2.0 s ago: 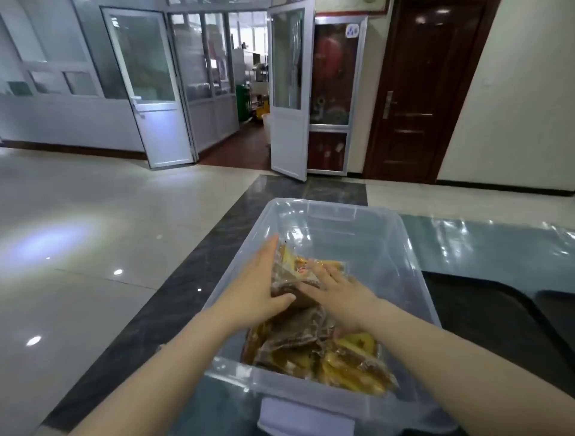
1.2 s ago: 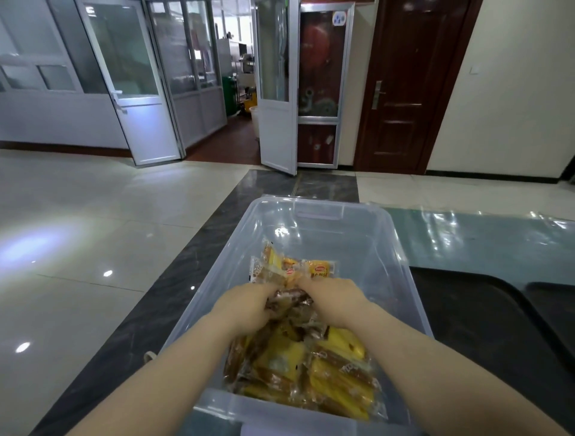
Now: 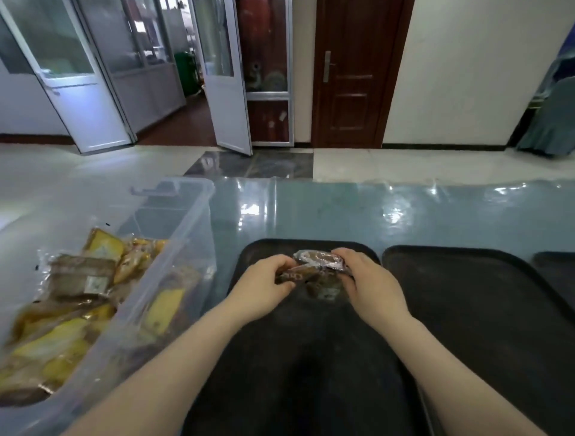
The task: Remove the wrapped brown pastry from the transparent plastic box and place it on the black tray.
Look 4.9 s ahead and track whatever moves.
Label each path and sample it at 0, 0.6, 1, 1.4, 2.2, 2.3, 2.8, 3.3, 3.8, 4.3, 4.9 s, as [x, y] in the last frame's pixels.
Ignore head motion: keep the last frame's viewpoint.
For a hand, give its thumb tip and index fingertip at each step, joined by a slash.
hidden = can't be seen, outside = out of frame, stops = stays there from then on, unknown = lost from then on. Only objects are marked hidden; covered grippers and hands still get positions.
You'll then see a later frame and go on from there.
bunch of wrapped brown pastries: [316, 272] [328, 346] [324, 333] stops
wrapped brown pastry with label: [81, 277] [81, 277] [81, 277] [81, 277] [81, 277] [81, 277] [81, 277] [77, 269] [33, 231] [14, 229] [275, 333]
wrapped brown pastry: hidden hidden [135, 285] [135, 285] [135, 285] [135, 285] [129, 284] [145, 272] [115, 242] [167, 213] [354, 308]
left hand: [293, 282]/[302, 266] [281, 314]/[292, 284] [242, 285]/[252, 247] [48, 291]/[41, 250] [54, 279]/[74, 243] [52, 286]/[73, 246] [59, 277]/[88, 242] [59, 270]/[85, 248] [33, 253]/[45, 215] [57, 257]/[40, 204] [282, 338]/[276, 305]
right hand: [339, 271]/[332, 249] [332, 359]/[327, 317] [293, 317]/[293, 286] [173, 279]/[172, 254] [66, 337]/[104, 297] [91, 343]/[123, 302] [119, 286]/[136, 275] [153, 276]/[155, 260] [114, 244]/[111, 228] [164, 222]/[160, 182] [375, 315]/[357, 291]

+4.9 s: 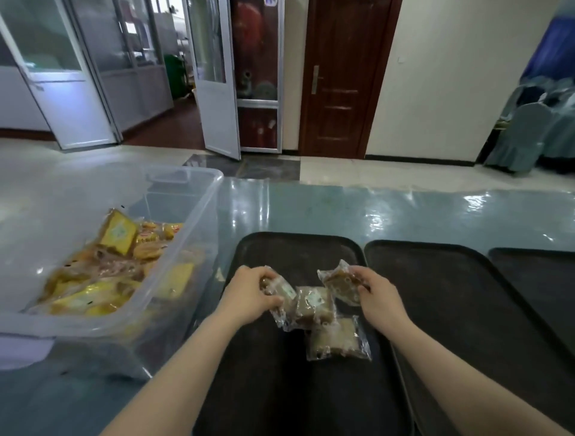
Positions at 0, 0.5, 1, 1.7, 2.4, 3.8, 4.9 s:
wrapped brown pastry with label: [279, 295] [281, 326] [282, 335] stops
wrapped brown pastry: [342, 283] [320, 305] [319, 314] stops
bunch of wrapped yellow pastries: [90, 298] [90, 298] [90, 298] [90, 298] [90, 298] [108, 273] [123, 251]
left hand: [284, 301]/[279, 276] [275, 337]/[269, 314] [206, 240]/[207, 211] [24, 264]/[34, 231] [27, 263]/[37, 236] [33, 278]/[50, 255] [38, 284]/[57, 261]
right hand: [359, 285]/[345, 266] [313, 321]/[308, 296] [239, 239]/[232, 221] [84, 278]/[103, 243] [130, 280]/[119, 260] [120, 331]/[109, 280] [143, 269]/[123, 253]

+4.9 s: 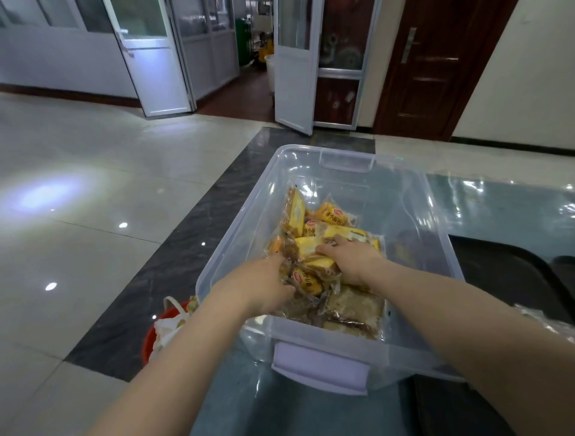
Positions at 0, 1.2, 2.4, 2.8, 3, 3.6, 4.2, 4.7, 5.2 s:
wrapped brown pastry: [298, 306] [311, 305] [509, 236] outside outside outside stops
bunch of wrapped yellow pastries: [331, 247] [354, 199] [518, 181] outside outside outside outside stops
left hand: [295, 285]/[293, 257] [308, 281]/[315, 275] [514, 213]/[520, 200] outside outside outside outside [410, 298]/[426, 266] [272, 256]/[276, 219]
right hand: [340, 266]/[315, 246] [373, 219]/[355, 187] outside outside outside outside outside [516, 287]/[501, 250] [358, 272]/[349, 256]

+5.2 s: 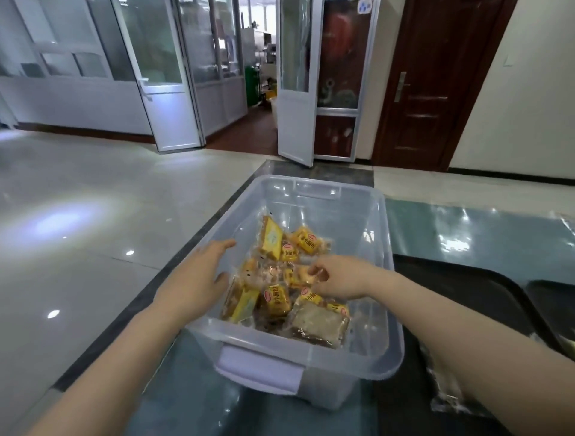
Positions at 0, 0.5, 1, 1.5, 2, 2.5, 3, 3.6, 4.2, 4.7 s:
bunch of wrapped brown pastries: [314, 324] [314, 324] [309, 341] [298, 332] [295, 330] [283, 303] [306, 260] [465, 247] [462, 313] [440, 320]
left hand: [229, 270]/[234, 237] [237, 272]/[233, 236] [237, 270]/[236, 240] [234, 271]/[233, 246] [234, 274]/[232, 249] [234, 276]/[233, 254] [239, 268]/[244, 229] [449, 280]/[454, 217] [523, 328]/[514, 288] [502, 319]/[492, 276]
right hand: [309, 286]/[305, 272] [289, 344]/[289, 305] [298, 339]/[297, 320] [287, 342]/[288, 329] [284, 353]/[274, 329] [290, 294]/[267, 285] [320, 276]/[303, 262] [549, 304]/[560, 278] [547, 321]/[529, 292] [503, 342]/[478, 308]

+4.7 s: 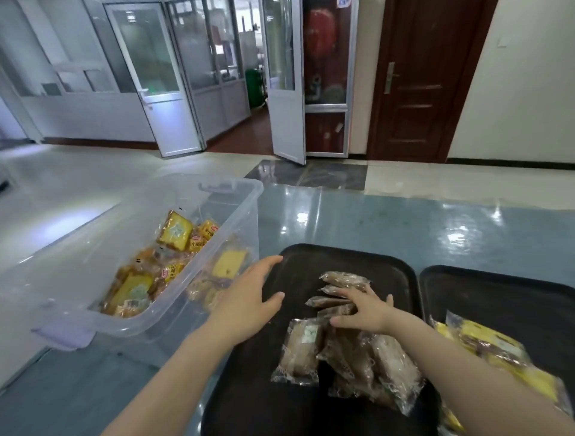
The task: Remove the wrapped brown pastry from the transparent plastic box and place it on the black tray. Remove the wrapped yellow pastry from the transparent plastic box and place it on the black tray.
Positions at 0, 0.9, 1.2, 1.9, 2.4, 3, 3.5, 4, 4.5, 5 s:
bunch of wrapped yellow pastries: [130, 292] [130, 292] [130, 292] [130, 292] [133, 286] [171, 235] [178, 241] [151, 240] [196, 254] [443, 336]
left hand: [284, 292]/[281, 254] [80, 294]/[85, 251] [53, 288]/[58, 250] [96, 256]/[100, 220] [94, 254]/[94, 218] [93, 254]/[96, 221] [94, 254]/[97, 223] [73, 254]/[76, 215] [77, 308]/[80, 244] [315, 332]/[320, 273]
right hand: [329, 318]/[333, 289] [183, 255]/[178, 243] [138, 253]/[131, 240] [152, 241]/[160, 225] [135, 284]/[120, 250] [182, 234]/[169, 221] [184, 241]/[166, 229] [158, 237]/[141, 215] [175, 287]/[178, 240] [466, 388]/[481, 336]

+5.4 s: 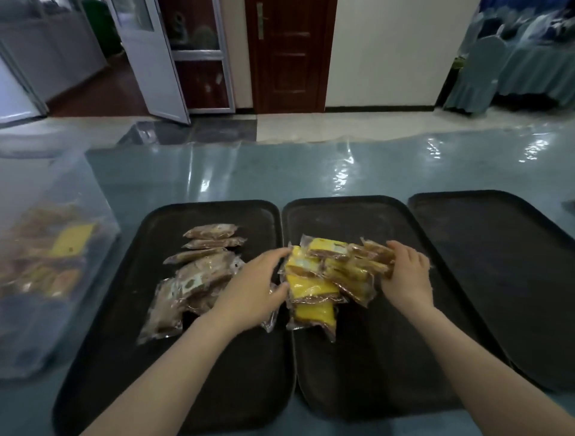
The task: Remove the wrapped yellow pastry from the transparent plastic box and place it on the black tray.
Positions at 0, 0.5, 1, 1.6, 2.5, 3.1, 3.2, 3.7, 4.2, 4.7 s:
bunch of wrapped yellow pastries: [322, 283] [324, 278] [324, 264] stops
bunch of wrapped yellow pastries: [370, 258] [380, 271] stops
wrapped yellow square pastry: [72, 240] [72, 240] [72, 240] [72, 240] [72, 240] [62, 245] [64, 254] [53, 292] outside [35, 183]
left hand: [291, 281]/[290, 242] [336, 328]/[333, 292] [270, 293]/[274, 261] outside outside outside outside outside outside outside
right hand: [376, 275]/[387, 241] [381, 288]/[379, 271] [323, 277]/[321, 255] outside outside [48, 266]/[71, 223] [48, 270]/[77, 231] [41, 287]/[66, 261] outside [51, 168]/[49, 167]

